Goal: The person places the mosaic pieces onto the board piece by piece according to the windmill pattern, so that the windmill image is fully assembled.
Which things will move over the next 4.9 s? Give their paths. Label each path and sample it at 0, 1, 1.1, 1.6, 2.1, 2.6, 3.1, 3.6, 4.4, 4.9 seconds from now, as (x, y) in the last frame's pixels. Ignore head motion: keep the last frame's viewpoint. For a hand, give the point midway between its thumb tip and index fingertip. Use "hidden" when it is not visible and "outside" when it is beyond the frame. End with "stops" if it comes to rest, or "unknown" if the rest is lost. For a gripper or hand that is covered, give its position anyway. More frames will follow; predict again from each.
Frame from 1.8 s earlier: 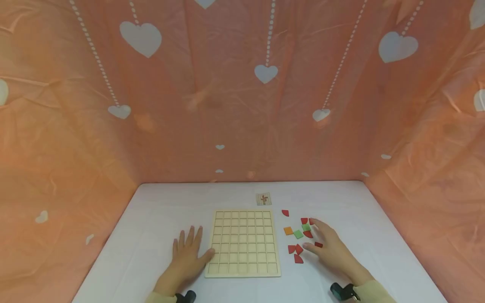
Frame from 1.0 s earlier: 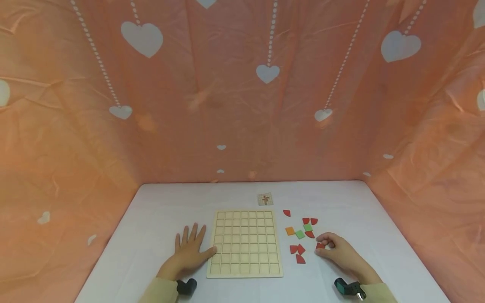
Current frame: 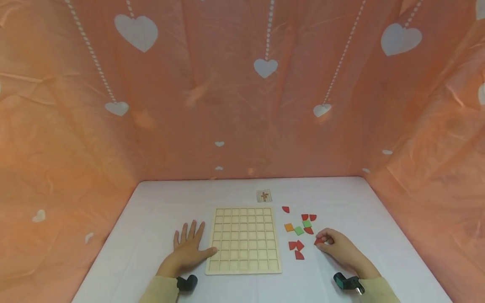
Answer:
red quarter-circle mosaic piece: (319, 242) (308, 230) (299, 229) (258, 217) (245, 219) stops
right hand: (313, 243) (304, 233) (295, 228) (254, 213) (241, 215) (240, 219) (239, 221) (241, 221) (289, 213) (306, 214)

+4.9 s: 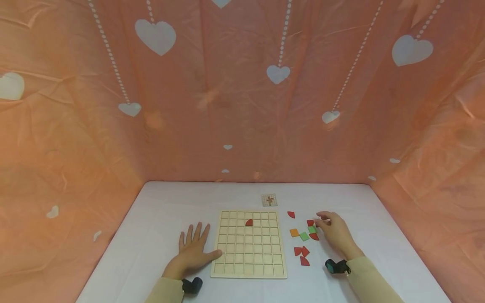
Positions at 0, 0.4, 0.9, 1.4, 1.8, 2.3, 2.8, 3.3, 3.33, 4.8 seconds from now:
red quarter-circle mosaic piece: (314, 237) (314, 237) (314, 237) (314, 236) (313, 234) (280, 227) (255, 227) (250, 228) stops
right hand: (312, 218) (312, 223) (311, 236) (311, 237) (310, 235) (277, 227) (250, 228) (246, 229) (246, 229) (252, 228)

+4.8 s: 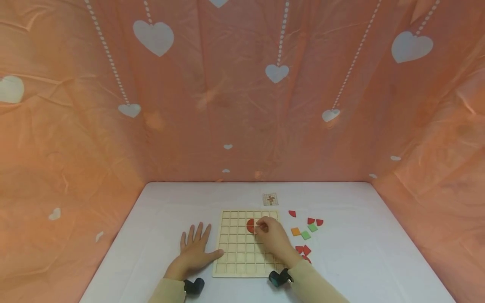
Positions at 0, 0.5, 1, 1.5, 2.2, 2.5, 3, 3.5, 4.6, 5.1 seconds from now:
red quarter-circle mosaic piece: (307, 250) (307, 250) (307, 250) (307, 250) (310, 251) (303, 238) (271, 228) (259, 227) stops
right hand: (253, 227) (293, 240) (302, 255) (300, 250) (305, 249) (298, 237) (268, 227) (255, 226) (256, 230) (263, 226)

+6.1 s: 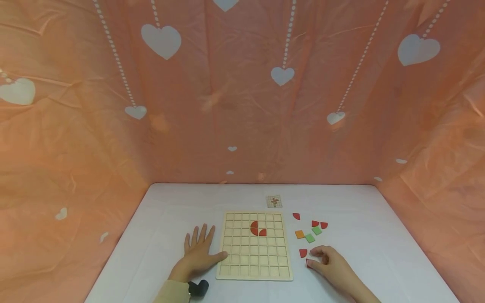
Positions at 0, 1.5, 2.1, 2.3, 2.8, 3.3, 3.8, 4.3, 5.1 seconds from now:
red quarter-circle mosaic piece: (308, 263) (309, 261) (305, 259) (296, 250) (274, 233) stops
right hand: (306, 259) (304, 263) (302, 258) (292, 249) (271, 232) (267, 233) (267, 233) (266, 234) (271, 237)

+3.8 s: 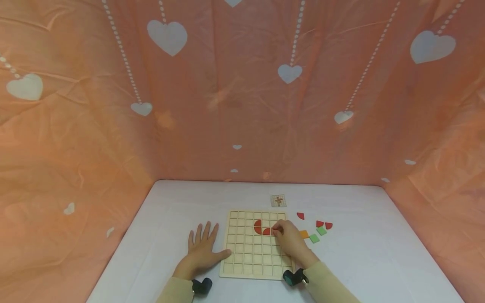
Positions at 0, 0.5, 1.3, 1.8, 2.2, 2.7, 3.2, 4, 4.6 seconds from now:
red quarter-circle mosaic piece: (307, 252) (307, 252) (307, 252) (307, 252) (307, 252) (307, 252) (308, 252) (303, 250) (254, 237)
right hand: (271, 232) (270, 233) (275, 236) (301, 240) (302, 247) (302, 250) (303, 253) (299, 250) (252, 236)

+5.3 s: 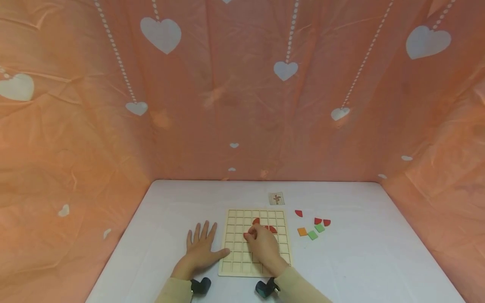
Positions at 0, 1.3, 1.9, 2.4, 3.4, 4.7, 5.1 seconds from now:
red quarter-circle mosaic piece: (327, 222) (327, 222) (327, 222) (328, 223) (317, 221) (258, 238) (256, 237)
right hand: (243, 235) (305, 216) (325, 222) (325, 224) (314, 220) (254, 237) (251, 237)

